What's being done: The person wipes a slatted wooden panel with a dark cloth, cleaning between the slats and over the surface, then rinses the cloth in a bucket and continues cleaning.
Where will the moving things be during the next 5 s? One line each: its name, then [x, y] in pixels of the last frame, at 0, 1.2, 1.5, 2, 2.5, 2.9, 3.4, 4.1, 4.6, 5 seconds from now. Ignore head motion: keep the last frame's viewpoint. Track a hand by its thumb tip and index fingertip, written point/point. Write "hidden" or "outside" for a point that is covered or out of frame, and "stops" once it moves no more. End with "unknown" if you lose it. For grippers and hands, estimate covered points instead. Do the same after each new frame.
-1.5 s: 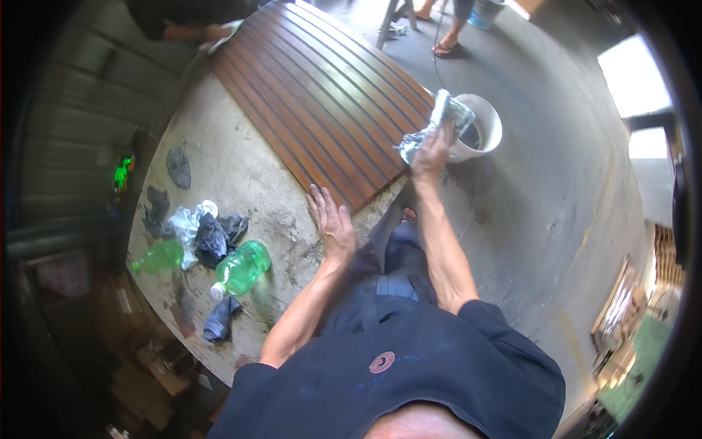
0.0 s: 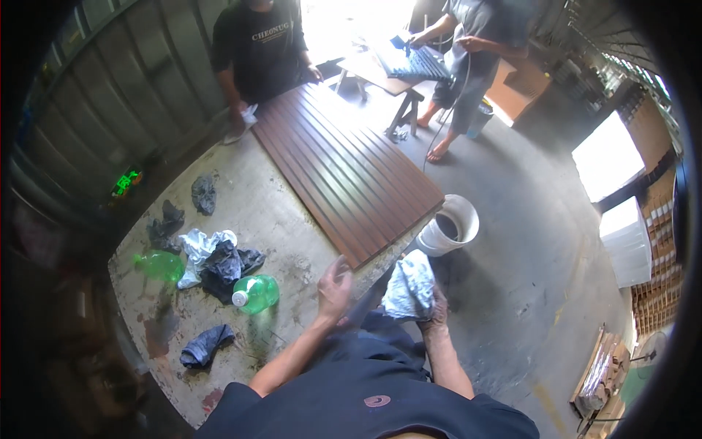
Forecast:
stained white cloth: [410, 288] [404, 289] [386, 291] [392, 289] [317, 343] [266, 338] [252, 339] stops
dark blue-grey cloth: [206, 346] [206, 346] [206, 346] [206, 346] [180, 362] [170, 400] [267, 349] [417, 268] [432, 255] [436, 255]
left hand: [347, 274]/[341, 256] [297, 411]/[238, 408] [234, 382]/[209, 373] [211, 364]/[196, 349] [171, 366]/[172, 361] [169, 397]/[163, 387] [239, 346]/[242, 324] [403, 263]/[396, 252] [409, 255]/[401, 248] [415, 246]/[408, 237]
right hand: [431, 283]/[417, 274] [398, 286]/[390, 284] [391, 288]/[379, 285] [397, 288]/[385, 283] [319, 345]/[310, 340] [282, 338]/[267, 318] [307, 300]/[284, 295] [429, 255]/[417, 249] [433, 282]/[428, 281] [437, 281]/[433, 278]

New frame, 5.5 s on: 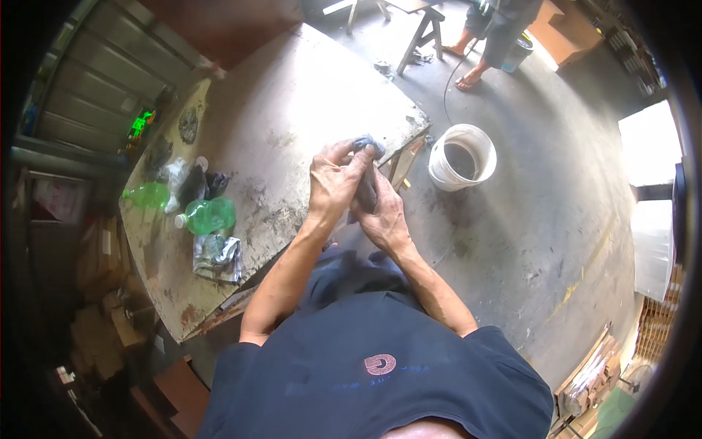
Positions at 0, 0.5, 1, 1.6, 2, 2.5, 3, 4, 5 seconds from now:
dark blue-grey cloth: [366, 176] [376, 186] [387, 178] [385, 181] [383, 205] [445, 241] [446, 265] [450, 253] [454, 242]
left hand: [369, 150]/[370, 144] [367, 163]/[366, 149] [361, 144]/[364, 134] [357, 154]/[362, 143] [369, 182]/[369, 173] [280, 177]/[268, 164] [295, 180]/[280, 164] [302, 174]/[284, 163] [307, 167]/[289, 158]
right hand: [354, 202]/[364, 164] [404, 166]/[398, 179] [448, 152]/[407, 142] [458, 172]/[402, 158] [419, 187]/[396, 179] [448, 237]/[452, 235] [445, 259]/[447, 263] [449, 249]/[459, 252] [449, 240]/[459, 241]

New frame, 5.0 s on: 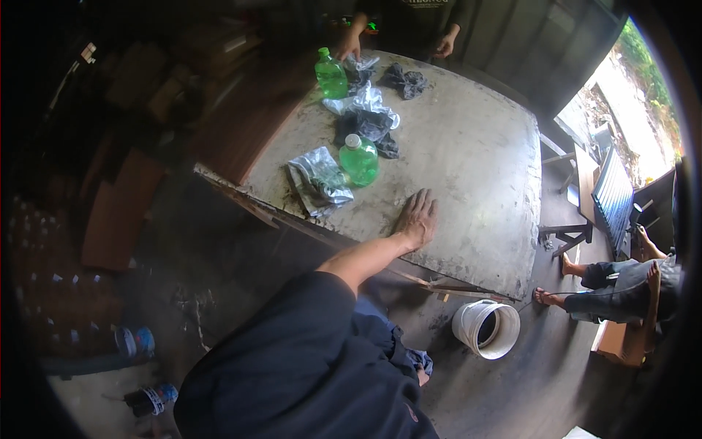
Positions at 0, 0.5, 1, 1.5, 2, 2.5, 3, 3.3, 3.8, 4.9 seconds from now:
dark blue-grey cloth: [419, 361] [420, 358] [413, 360] [411, 359] [408, 357] [406, 356] [409, 357] [404, 355] [404, 354] [408, 359]
left hand: [436, 219]/[436, 199] [438, 220]/[437, 200] [434, 221]/[434, 200] [436, 221]/[438, 200] [429, 218]/[432, 197] [426, 217]/[428, 196] [421, 214]/[426, 195] [421, 212]/[427, 194] [416, 209]/[423, 191] [426, 216]/[430, 195]
right hand: [422, 357]/[423, 365] [421, 356]/[422, 364] [416, 360]/[417, 367] [414, 361]/[412, 366] [413, 358]/[410, 363] [411, 356]/[408, 362] [408, 354]/[406, 360] [405, 355]/[402, 361] [404, 353]/[402, 360] [410, 358]/[406, 364]

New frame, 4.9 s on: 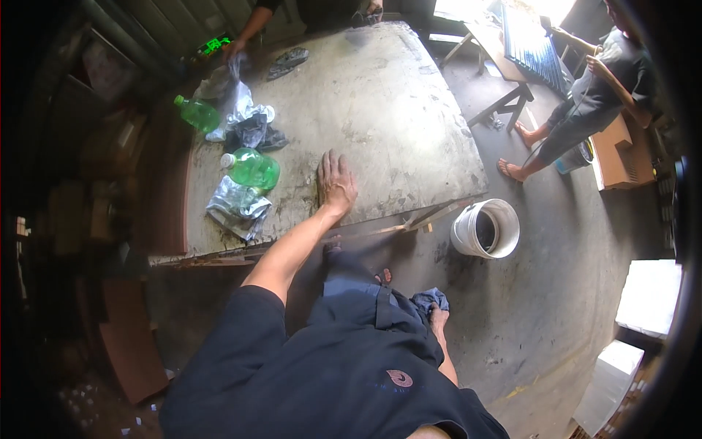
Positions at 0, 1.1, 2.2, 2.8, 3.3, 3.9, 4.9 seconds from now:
left hand: [349, 175]/[340, 155] [339, 173]/[333, 154] stops
right hand: [431, 301]/[432, 308] [422, 302]/[421, 308] stops

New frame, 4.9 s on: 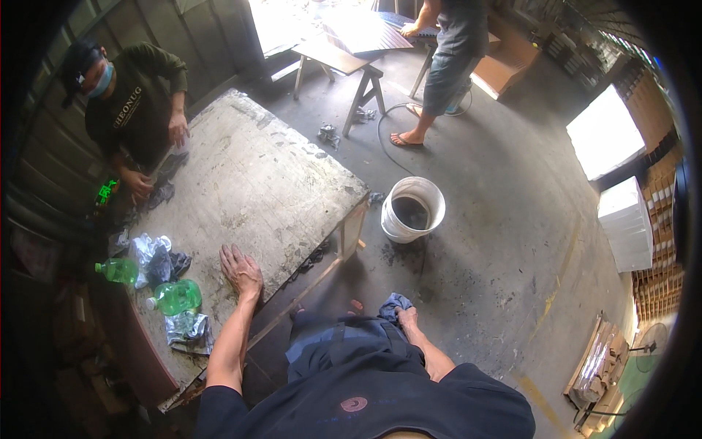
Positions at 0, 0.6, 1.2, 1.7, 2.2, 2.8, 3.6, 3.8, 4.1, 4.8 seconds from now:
dark blue-grey cloth: [394, 307] [393, 308] [393, 306] [391, 307] [393, 307] [391, 307] [394, 307] [398, 307] [400, 260] [374, 170]
right hand: [395, 306]/[401, 311] [394, 306]/[403, 310] [395, 305]/[400, 311] [394, 305]/[402, 310] [394, 305]/[402, 310] [393, 306]/[400, 310] [394, 305]/[402, 310] [398, 302]/[404, 306] [401, 257]/[409, 260] [376, 172]/[385, 176]

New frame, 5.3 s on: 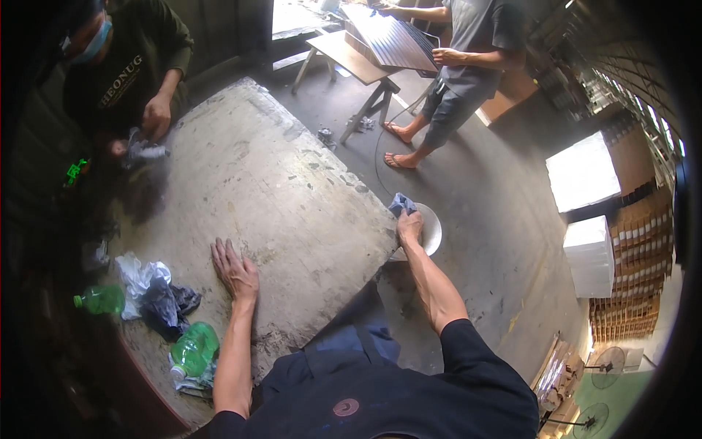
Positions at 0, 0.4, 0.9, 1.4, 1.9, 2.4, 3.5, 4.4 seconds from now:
left hand: [247, 259]/[231, 242] [239, 253]/[225, 237] [232, 245]/[220, 227] stops

